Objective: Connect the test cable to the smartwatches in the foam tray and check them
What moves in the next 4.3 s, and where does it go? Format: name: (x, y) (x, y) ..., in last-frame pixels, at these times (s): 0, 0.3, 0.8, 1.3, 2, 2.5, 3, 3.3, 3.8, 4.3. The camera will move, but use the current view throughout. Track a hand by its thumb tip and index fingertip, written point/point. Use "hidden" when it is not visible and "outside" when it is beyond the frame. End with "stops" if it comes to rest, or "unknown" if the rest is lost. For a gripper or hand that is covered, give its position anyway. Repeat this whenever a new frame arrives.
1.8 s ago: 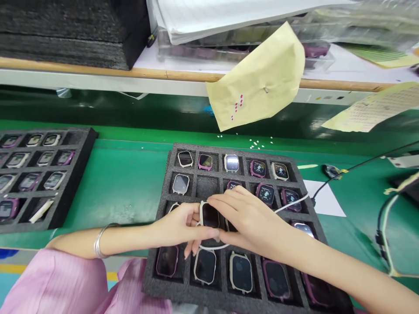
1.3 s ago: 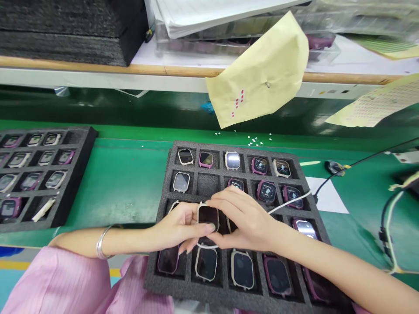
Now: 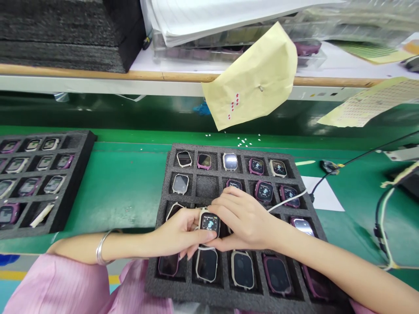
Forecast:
black test dock with white cable: hidden (206, 217) (208, 228) (203, 217) hidden hidden hidden hidden (207, 243) (216, 294)
cream smartwatch: (209, 224) (219, 204) (210, 194) (204, 186) stops
cream smartwatch: (180, 183) (180, 183) (180, 183) (186, 180) (204, 221) (203, 229) (205, 230) (204, 229) (211, 218) (183, 183)
left hand: (219, 233)/(209, 235) (222, 244)/(217, 227) (215, 251)/(214, 245) (203, 240)/(212, 235) (213, 230)/(202, 238) (213, 240)/(200, 247) (214, 241)/(199, 247) (213, 241)/(198, 246) (220, 291)/(215, 258) outside/(234, 305)
right hand: (205, 238)/(209, 217) (212, 209)/(216, 198) (182, 189)/(187, 179) (188, 192)/(189, 180) (207, 227)/(199, 213) (204, 243)/(198, 219) (202, 254)/(198, 216) (201, 251)/(198, 218) (206, 225)/(199, 206) (170, 219)/(180, 207)

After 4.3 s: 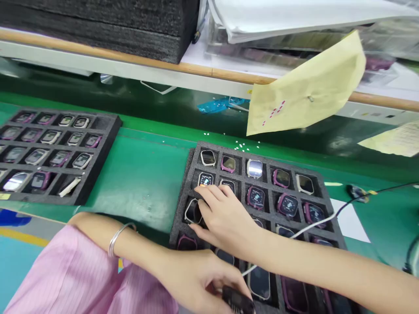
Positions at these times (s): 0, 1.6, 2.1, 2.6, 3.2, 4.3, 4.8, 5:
black foam tray of watches: (256, 226) (256, 222) (249, 218) (250, 203) (259, 193) stops
cream smartwatch: (193, 212) (230, 249) (231, 234) (231, 216) (236, 220) (241, 226) (241, 228) (238, 217)
left hand: outside (241, 264)/(233, 271) (242, 246)/(240, 261) (243, 224)/(240, 239) (249, 228)/(244, 236) (249, 243)/(243, 248) (248, 244)/(243, 251) (249, 231)/(246, 239)
right hand: (191, 217)/(201, 206) (280, 308)/(260, 283) (238, 310)/(226, 313) (226, 284)/(218, 290) outside (262, 250)/(234, 212) (260, 243)/(235, 214) (255, 231)/(229, 204)

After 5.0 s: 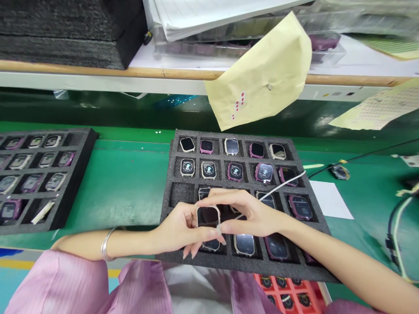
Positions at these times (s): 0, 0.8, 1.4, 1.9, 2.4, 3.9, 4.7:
left hand: (219, 230)/(221, 238) (221, 231)/(214, 245) (212, 217)/(214, 208) (210, 219)/(217, 220) (212, 219)/(217, 210) (208, 214)/(212, 209) (209, 215)/(213, 211)
right hand: (219, 230)/(196, 206) (207, 209)/(201, 210) (208, 229)/(194, 199) (216, 220)/(194, 202) (209, 247)/(192, 197) (207, 231)/(193, 193) (206, 230)/(194, 200)

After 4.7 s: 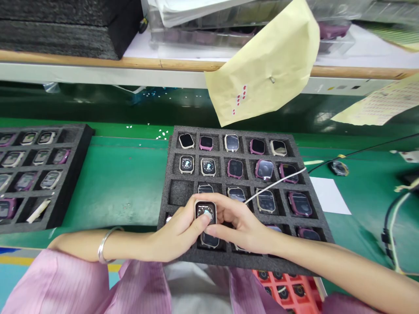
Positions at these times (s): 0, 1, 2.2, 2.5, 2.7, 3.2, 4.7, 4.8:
black test dock with white cable: hidden (209, 214) hidden hidden hidden hidden (235, 219) (236, 219)
cream smartwatch: (206, 214) (207, 181) (178, 194) stops
cream smartwatch: (206, 189) hidden (215, 221) (212, 222) (214, 223) (212, 226) (213, 196) (213, 196)
cream smartwatch: (236, 194) (236, 194) (236, 194) (236, 194) (236, 194) (236, 194) (247, 198) (260, 201)
left hand: (209, 213)/(213, 208) (225, 246)/(221, 213) (228, 253)/(220, 227) (227, 232)/(221, 233) (227, 236)/(219, 237) (222, 234)/(213, 243) (251, 250)/(245, 231) (250, 251)/(243, 231)
right hand: (207, 228)/(194, 198) (202, 197)/(192, 177) (224, 229)/(211, 210) (220, 230)/(207, 212) (223, 232)/(207, 213) (221, 232)/(208, 212) (249, 206)/(240, 192) (256, 213)/(244, 194)

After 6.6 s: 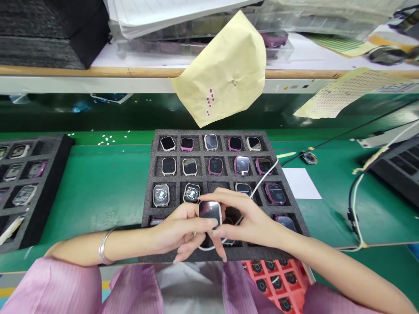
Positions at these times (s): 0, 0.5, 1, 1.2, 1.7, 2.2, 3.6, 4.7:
cream smartwatch: (210, 214) (207, 208) (211, 222) (211, 220) (211, 211) (209, 208) (217, 244) (212, 224)
left hand: (214, 219)/(215, 238) (213, 210)/(219, 216) (217, 234)/(214, 222) (218, 230)/(217, 217) (217, 218)/(216, 214) (214, 211)/(215, 238) (219, 252)/(206, 265) (216, 233)/(207, 253)
right hand: (210, 233)/(199, 201) (210, 222)/(196, 195) (217, 239)/(201, 202) (216, 236)/(200, 202) (214, 225)/(200, 195) (212, 217)/(198, 196) (231, 255)/(205, 228) (221, 234)/(202, 205)

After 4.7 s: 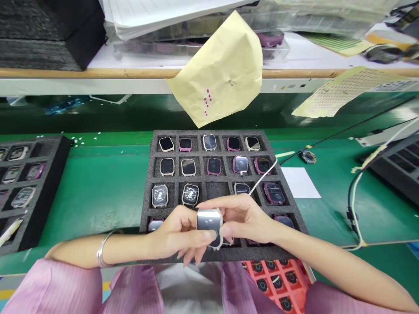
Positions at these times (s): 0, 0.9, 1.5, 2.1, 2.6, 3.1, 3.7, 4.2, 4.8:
black test dock with white cable: hidden hidden hidden hidden hidden hidden (217, 222) (246, 214) hidden
cream smartwatch: (209, 224) (213, 227) (212, 243) (216, 240) (214, 230) (213, 206) (199, 178) stops
cream smartwatch: (242, 189) (242, 189) (242, 189) (242, 189) (242, 189) (242, 189) (242, 189) (242, 194) (244, 213)
left hand: (214, 233)/(205, 253) (214, 229)/(217, 253) unknown
right hand: (218, 234)/(199, 205) (222, 239)/(200, 214) (231, 271)/(201, 227) (228, 265)/(205, 227) (223, 249)/(203, 215) (208, 223)/(200, 197) (212, 183)/(207, 172) (248, 204)/(249, 191) (246, 226)/(243, 206)

